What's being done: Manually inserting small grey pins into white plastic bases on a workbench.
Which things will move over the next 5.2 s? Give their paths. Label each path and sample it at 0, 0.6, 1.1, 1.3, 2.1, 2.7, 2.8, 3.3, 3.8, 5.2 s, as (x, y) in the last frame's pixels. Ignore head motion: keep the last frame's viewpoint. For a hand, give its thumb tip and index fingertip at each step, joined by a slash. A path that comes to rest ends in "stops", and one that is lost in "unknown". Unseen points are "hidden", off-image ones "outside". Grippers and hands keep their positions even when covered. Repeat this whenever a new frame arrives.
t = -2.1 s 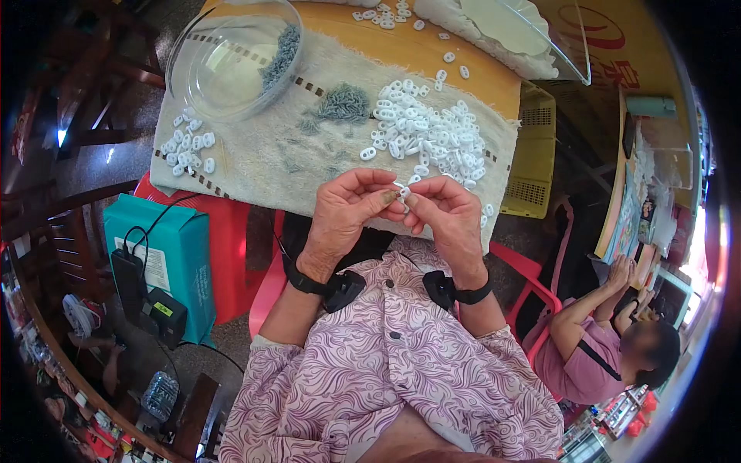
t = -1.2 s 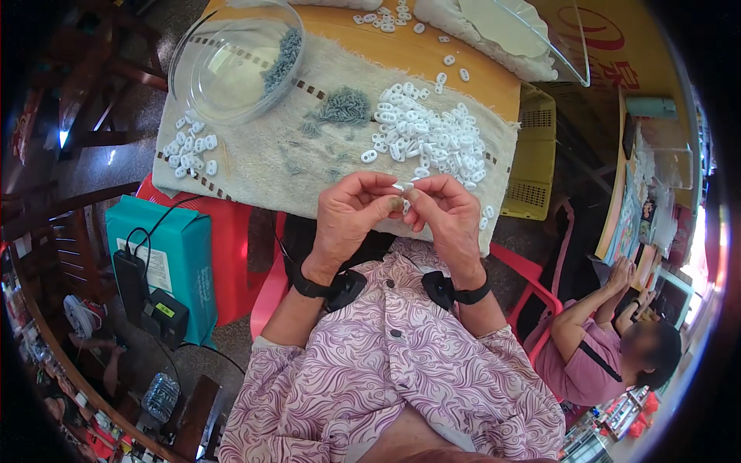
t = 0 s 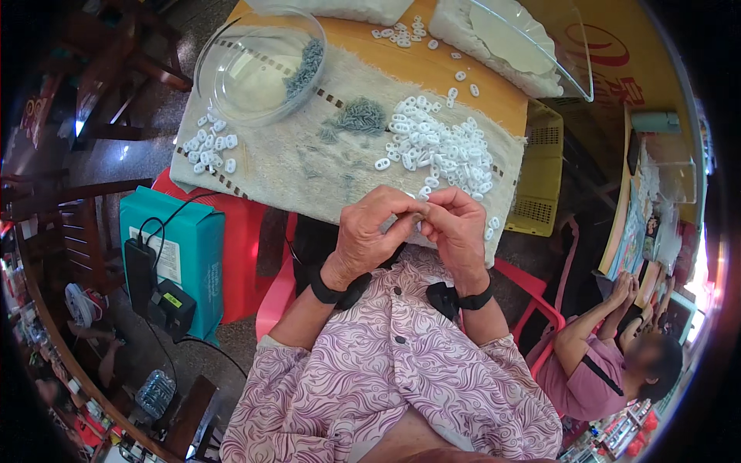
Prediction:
small grey pin: hidden hidden hidden hidden (392, 190) (404, 199) stops
left hand: (412, 215)/(417, 205) (414, 212)/(416, 202) (412, 213)/(407, 209) (412, 216)/(410, 214) (384, 190)/(391, 185) (393, 193)/(404, 193) (393, 193)/(404, 193) (395, 196)/(404, 198) (398, 201)/(401, 203) (400, 201)/(403, 194)
right hand: (426, 207)/(428, 200) (429, 202)/(430, 197) (427, 205)/(430, 199) (428, 202)/(430, 197) (426, 199)/(430, 190) (421, 203)/(417, 189) (420, 204)/(417, 190) (417, 204)/(414, 194) (416, 206)/(414, 201) (421, 202)/(416, 191)

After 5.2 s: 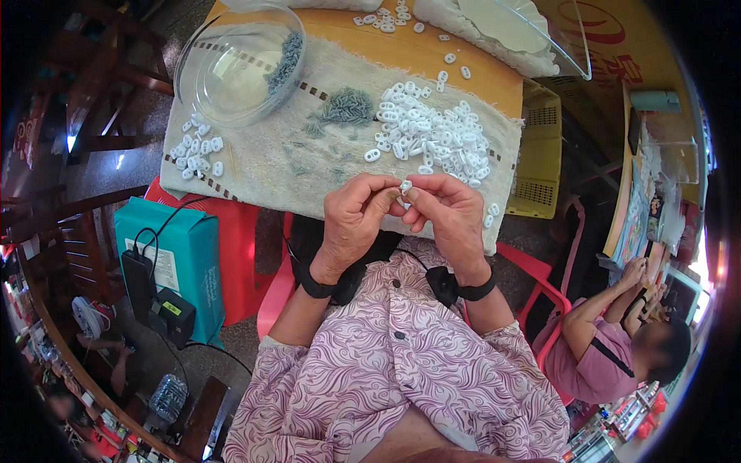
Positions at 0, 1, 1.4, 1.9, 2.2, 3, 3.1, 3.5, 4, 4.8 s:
small white plastic insert piece: (404, 190) (409, 191) (409, 195) (413, 199) (422, 198) (427, 211) (428, 210) (430, 209) (455, 198) (456, 201)
left hand: (393, 193)/(396, 185) (399, 200)/(401, 192) (399, 198)/(400, 194) (404, 204)/(407, 200) (409, 204)/(414, 194) (416, 210)/(418, 208) (416, 209)/(419, 207) (416, 209)/(421, 207) (398, 195)/(401, 188) (422, 225)/(422, 201)
right hand: (415, 193)/(409, 182) (421, 196)/(416, 187) (420, 199)/(415, 193) (424, 205)/(423, 200) (433, 204)/(429, 196) (438, 215)/(438, 212) (438, 215)/(437, 212) (441, 216)/(436, 206) (460, 204)/(456, 194) (461, 208)/(458, 197)

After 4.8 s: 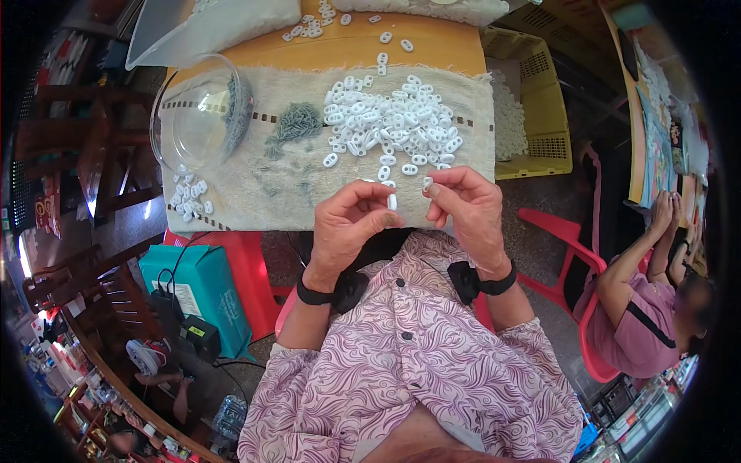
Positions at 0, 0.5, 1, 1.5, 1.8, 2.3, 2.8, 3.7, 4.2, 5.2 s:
small white plastic insert piece: (427, 183) (424, 186) (421, 189) (417, 192) (416, 192) (412, 191) (412, 192) (410, 203) stops
left hand: (395, 216)/(390, 192) (383, 204)/(389, 178) (385, 203)/(391, 185) (381, 194)/(388, 178) (390, 204)/(393, 177) (402, 211)/(404, 185) (401, 213)/(405, 189) (392, 210)/(395, 185) (395, 211)/(396, 186) (398, 214)/(401, 191)

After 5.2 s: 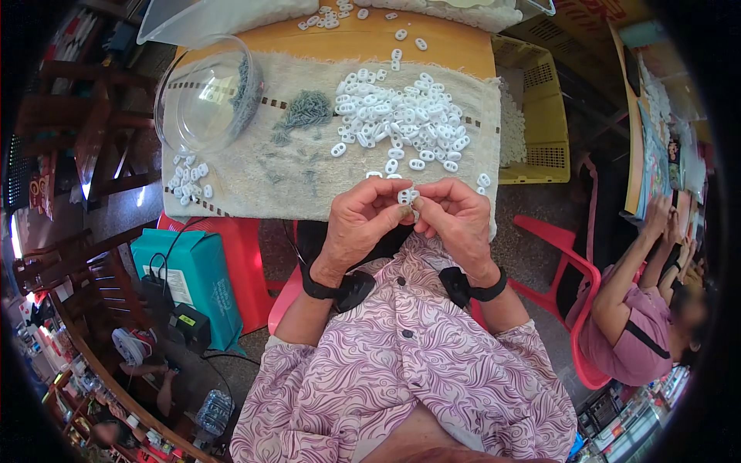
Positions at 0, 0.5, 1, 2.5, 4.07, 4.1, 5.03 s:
white oval two-hole plastic base: (405, 196) (404, 195) (406, 200) (405, 211) (406, 202) (406, 201) (406, 209)
left hand: (403, 208)/(408, 185) (402, 208)/(405, 185) (403, 213)/(409, 190) (402, 219)/(411, 204) (404, 212)/(410, 189) (404, 212)/(410, 190) (404, 219)/(408, 198)
right hand: (420, 199)/(418, 193) (419, 198)/(413, 190) (421, 202)/(416, 197) (416, 211)/(415, 212) (424, 200)/(415, 198) (424, 200)/(415, 198) (418, 206)/(417, 208)

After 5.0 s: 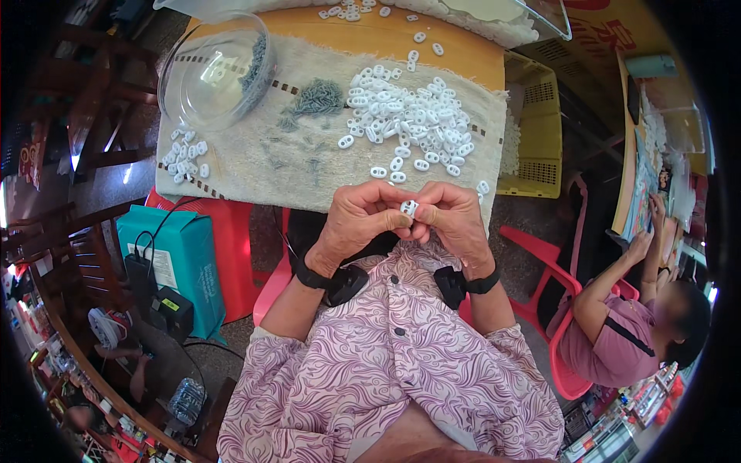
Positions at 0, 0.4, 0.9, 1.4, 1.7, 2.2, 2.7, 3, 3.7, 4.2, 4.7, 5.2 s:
small white plastic insert piece: (413, 208) (414, 203) (410, 199) (411, 206) (414, 204) (426, 199) (418, 205) stops
white oval two-hole plastic base: (408, 207) (409, 202) (407, 198) (407, 203) (407, 200) (400, 192) (403, 193) (401, 193) (403, 195) (405, 195) (406, 198) (409, 200)
left hand: (405, 217)/(410, 197) (408, 216)/(412, 195) (409, 212)/(414, 187) (405, 216)/(411, 194) (405, 212)/(410, 191) (401, 207)/(406, 184) (399, 203)/(407, 182) (398, 203)/(407, 182) (401, 207)/(406, 182) (403, 207)/(407, 183) (406, 210)/(411, 185) (407, 212)/(411, 189)

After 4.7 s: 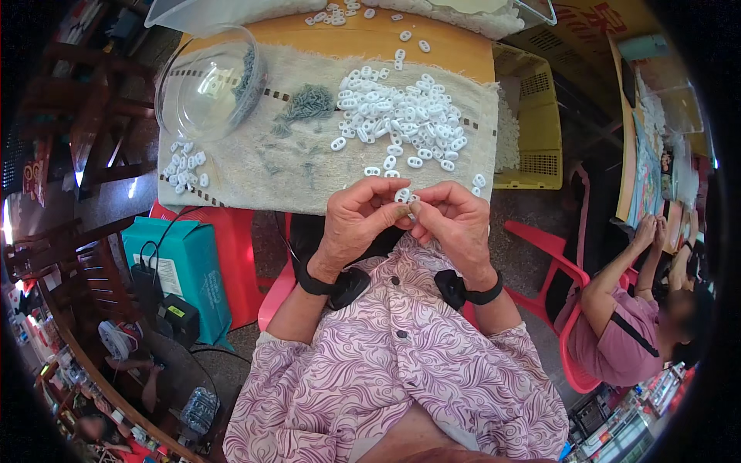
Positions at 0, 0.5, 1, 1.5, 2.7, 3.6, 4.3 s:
small white plastic insert piece: (413, 200) (413, 201) (411, 204) (410, 203) (408, 210) (408, 211) (399, 188)
left hand: (402, 208)/(406, 183) (403, 210)/(406, 186) (401, 212)/(406, 190) (402, 212)/(405, 192) (400, 218)/(406, 198) (403, 222)/(408, 207) (395, 195)/(402, 177)
right hand: (419, 205)/(418, 197) (418, 205)/(416, 199) (419, 207)/(416, 203) (419, 208)/(417, 204) (416, 209)/(414, 208) (411, 209)/(412, 211) (419, 197)/(414, 194)

